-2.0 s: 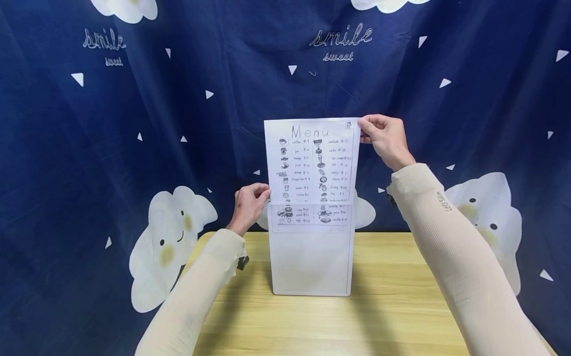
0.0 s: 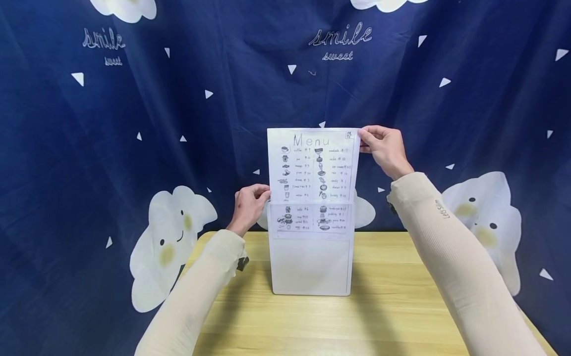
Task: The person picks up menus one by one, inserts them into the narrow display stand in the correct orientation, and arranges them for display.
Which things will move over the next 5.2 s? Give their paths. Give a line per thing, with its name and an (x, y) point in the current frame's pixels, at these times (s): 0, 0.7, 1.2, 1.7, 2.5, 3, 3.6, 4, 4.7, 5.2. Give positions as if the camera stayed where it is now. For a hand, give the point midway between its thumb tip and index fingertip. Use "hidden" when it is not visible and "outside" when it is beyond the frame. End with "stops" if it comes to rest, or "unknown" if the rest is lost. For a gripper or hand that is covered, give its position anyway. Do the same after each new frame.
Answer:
white paper menu sheet: (313, 185) (312, 187) (312, 190) (312, 190) (312, 192) (311, 195) (311, 197) stops
left hand: (269, 190) (268, 190) (268, 188) (267, 171) (265, 142) (266, 144) (266, 147) (266, 149) stops
right hand: (357, 133) (356, 135) (355, 137) (356, 137) (355, 138) (355, 142) (354, 145) (354, 146) stops

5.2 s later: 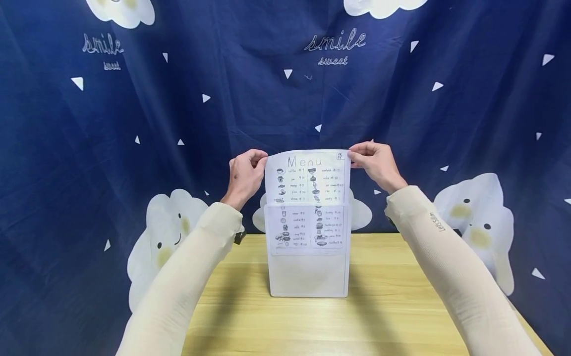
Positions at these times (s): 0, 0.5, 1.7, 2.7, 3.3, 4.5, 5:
white paper menu sheet: (308, 204) (308, 206) (308, 210) (308, 214) (309, 217) (308, 222) (308, 224)
left hand: (265, 156) (264, 158) (263, 162) (263, 168) (263, 170) (264, 175) (264, 177)
right hand: (348, 153) (349, 155) (349, 160) (349, 166) (349, 168) (348, 174) (348, 175)

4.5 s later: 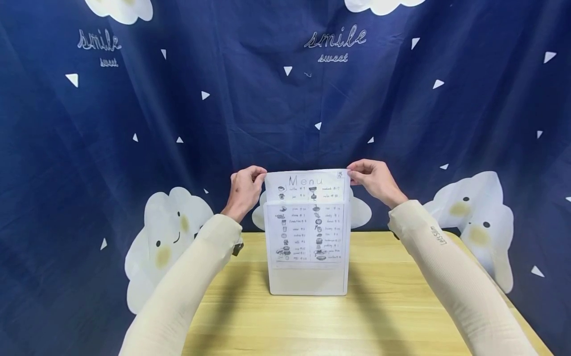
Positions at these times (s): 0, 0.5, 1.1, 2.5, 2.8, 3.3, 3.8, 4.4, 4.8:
white paper menu sheet: (308, 221) (307, 222) (308, 224) (308, 230) (308, 231) (308, 234) (307, 236) stops
left hand: (263, 173) (264, 175) (264, 177) (266, 184) (266, 186) (266, 188) (266, 191) stops
right hand: (348, 172) (347, 174) (348, 176) (347, 184) (347, 185) (347, 189) (347, 191) stops

